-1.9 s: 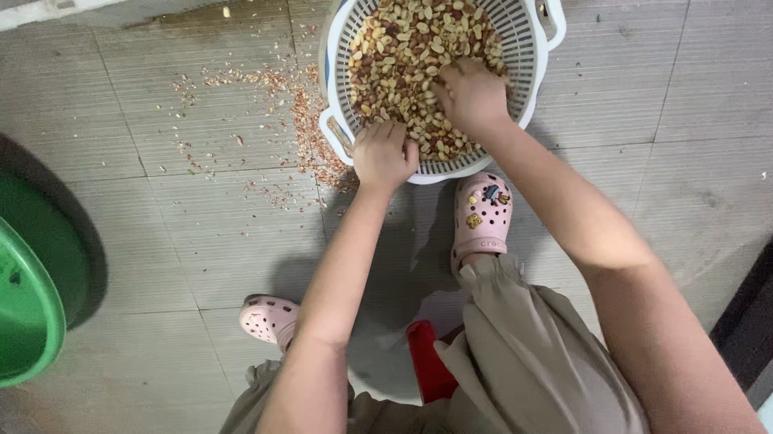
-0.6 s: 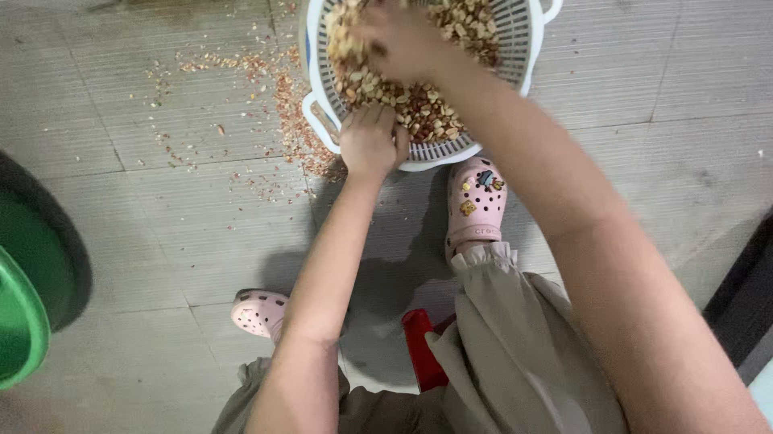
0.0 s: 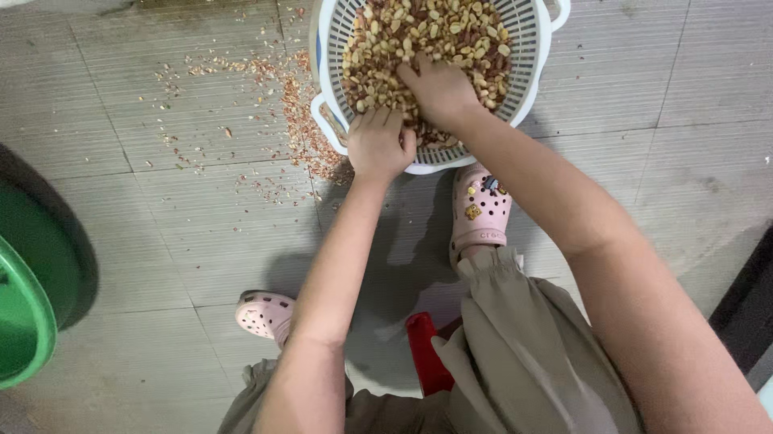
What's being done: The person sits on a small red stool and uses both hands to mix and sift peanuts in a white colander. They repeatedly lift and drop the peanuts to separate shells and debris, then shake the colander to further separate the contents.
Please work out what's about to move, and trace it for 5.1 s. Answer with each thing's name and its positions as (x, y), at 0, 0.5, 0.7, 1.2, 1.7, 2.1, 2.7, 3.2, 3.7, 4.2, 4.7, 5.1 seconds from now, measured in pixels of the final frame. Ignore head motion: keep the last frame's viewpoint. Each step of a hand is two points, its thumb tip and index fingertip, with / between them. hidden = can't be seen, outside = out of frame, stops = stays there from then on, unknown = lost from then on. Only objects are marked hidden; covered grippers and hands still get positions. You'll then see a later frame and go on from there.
white plastic colander: (432, 60) (428, 58) (423, 59) (424, 61) (423, 60) (429, 60) (423, 55) (399, 55) (394, 57) (402, 53) (409, 60) (411, 61)
pile of peanuts: (425, 60) (416, 68) (419, 71) (424, 63) (418, 66) (422, 67) (413, 65) (400, 66) (399, 61) (402, 59) (419, 65) (421, 64)
left hand: (404, 128)/(397, 120) (402, 128)/(396, 115) (399, 130)/(394, 119) (402, 131)/(396, 121) (402, 130)/(396, 121) (401, 128)/(394, 119) (398, 127)/(390, 119) (389, 71)/(330, 61) (425, 54)/(403, 27) (430, 94)/(449, 62) (380, 50)/(360, 20) (454, 95)/(428, 35)
right hand: (429, 98)/(415, 71) outside/(416, 3) (375, 44)/(367, 21) (404, 116)/(389, 84) (415, 122)/(412, 56) (424, 93)/(422, 70) (428, 72)/(443, 48) (460, 73)/(460, 53) (471, 83)/(471, 56) (476, 91)/(476, 62) (479, 91)/(479, 63) (483, 93)/(482, 64)

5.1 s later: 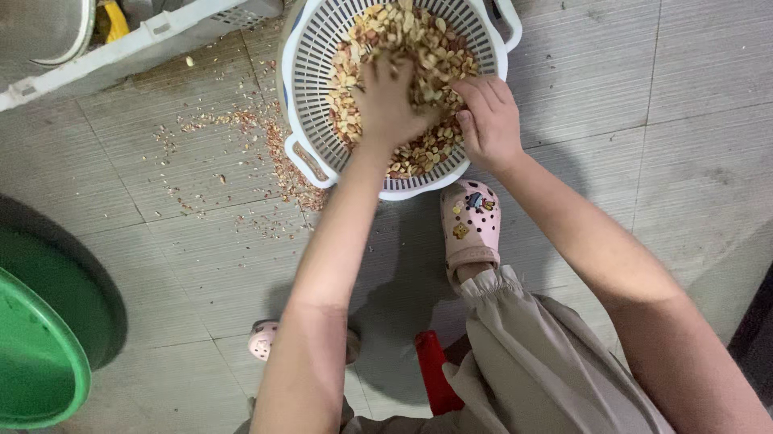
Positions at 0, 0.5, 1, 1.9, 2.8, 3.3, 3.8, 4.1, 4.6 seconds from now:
white plastic colander: (394, 84) (395, 83) (398, 85) (399, 85) (407, 91) (365, 85) outside (329, 53) (324, 66)
pile of peanuts: (403, 87) (402, 87) (400, 87) (398, 87) (401, 96) (361, 101) (353, 51) (325, 104) (352, 102)
left hand: (439, 113)/(407, 59) (421, 117)/(412, 114) (429, 156)/(430, 86) (440, 111)/(474, 82) (328, 150)/(300, 127) (268, 143)/(251, 127) (207, 147)/(229, 122) (153, 145)/(194, 125) (227, 149)/(217, 144)
right hand: (460, 111)/(455, 84) (461, 112)/(457, 84) (469, 106)/(465, 75) (544, 51)/(541, 26) (496, 72)/(512, 52) (480, 21)/(497, 9) outside outside outside

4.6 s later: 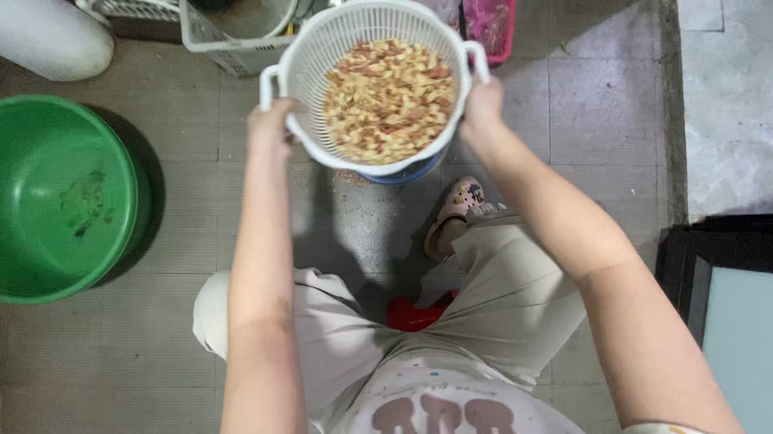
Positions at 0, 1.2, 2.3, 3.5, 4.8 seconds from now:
white plastic colander: (374, 84) (365, 89) (379, 92) (373, 94) (366, 103)
pile of peanuts: (386, 101) (381, 99) (394, 105) (368, 108) (377, 117)
left hand: (311, 106)/(303, 106) (307, 111)/(294, 106) (319, 126)/(304, 119) (317, 126)/(303, 120) (311, 127)/(304, 122)
right hand: (481, 57)/(468, 52) (482, 54)/(470, 46) (476, 70)/(468, 65) (470, 68)/(463, 63) (469, 75)/(463, 68)

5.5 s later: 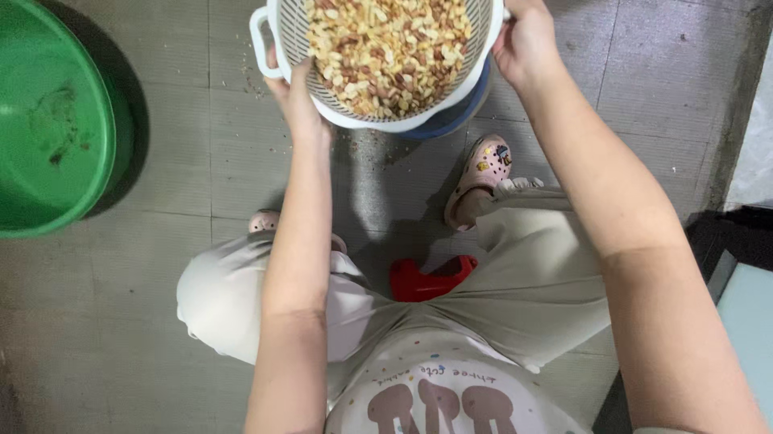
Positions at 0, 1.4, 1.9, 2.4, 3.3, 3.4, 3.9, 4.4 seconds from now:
white plastic colander: (384, 27) (278, 41) (271, 41) (266, 40) (252, 44) stops
pile of peanuts: (388, 46) (290, 56) (282, 55) (280, 57) (267, 62) stops
blue plastic strainer: (447, 111) (427, 66) (432, 60) (434, 45) (445, 46) (456, 51) (430, 63) (490, 51)
beige bowl of peanut skins: hidden hidden hidden (414, 84) (414, 84) (414, 84) (437, 74) (475, 57)
left hand: (313, 66)/(291, 48) (262, 127)/(236, 102) (259, 129)/(220, 105) (254, 128)/(223, 104) (245, 130)/(220, 112) (244, 131)/(220, 112) (247, 133)/(220, 116) (247, 132)/(229, 119)
right hand: outside (474, 102)/(491, 101) (491, 81)/(502, 80) (468, 67)/(468, 82) (506, 64)/(512, 45) (518, 60)/(525, 47) (470, 93)/(475, 97) (494, 104)/(489, 99)

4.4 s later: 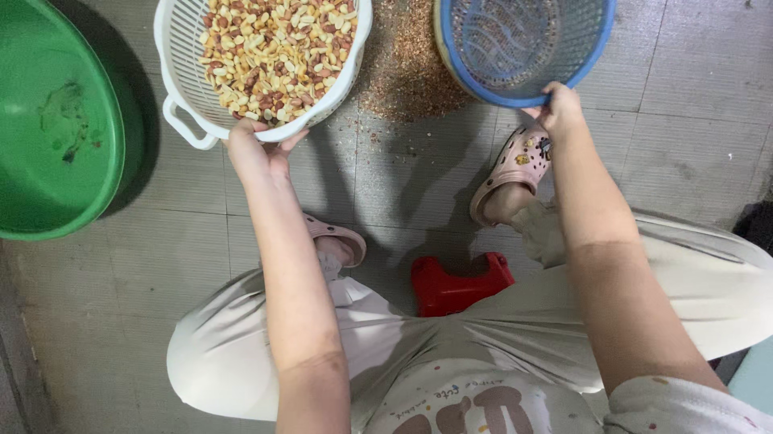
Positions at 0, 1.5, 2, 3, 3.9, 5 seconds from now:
white plastic colander: (263, 34) (434, 41) (454, 17) (452, 23) stops
pile of peanuts: (278, 53) (423, 57) (445, 28) (441, 36) (448, 35) (443, 43)
blue plastic strainer: (525, 27) hidden (420, 102) hidden hidden hidden
left hand: (261, 126)/(241, 111) (381, 85)/(364, 66) (408, 54)/(365, 36) (456, 126)/(420, 73) (453, 89)/(424, 17) (451, 92)/(434, 32)
right hand: (525, 86)/(518, 80) outside (488, 32)/outside (439, 76)/(443, 36) (459, 69)/(470, 20) (452, 88)/(460, 40)

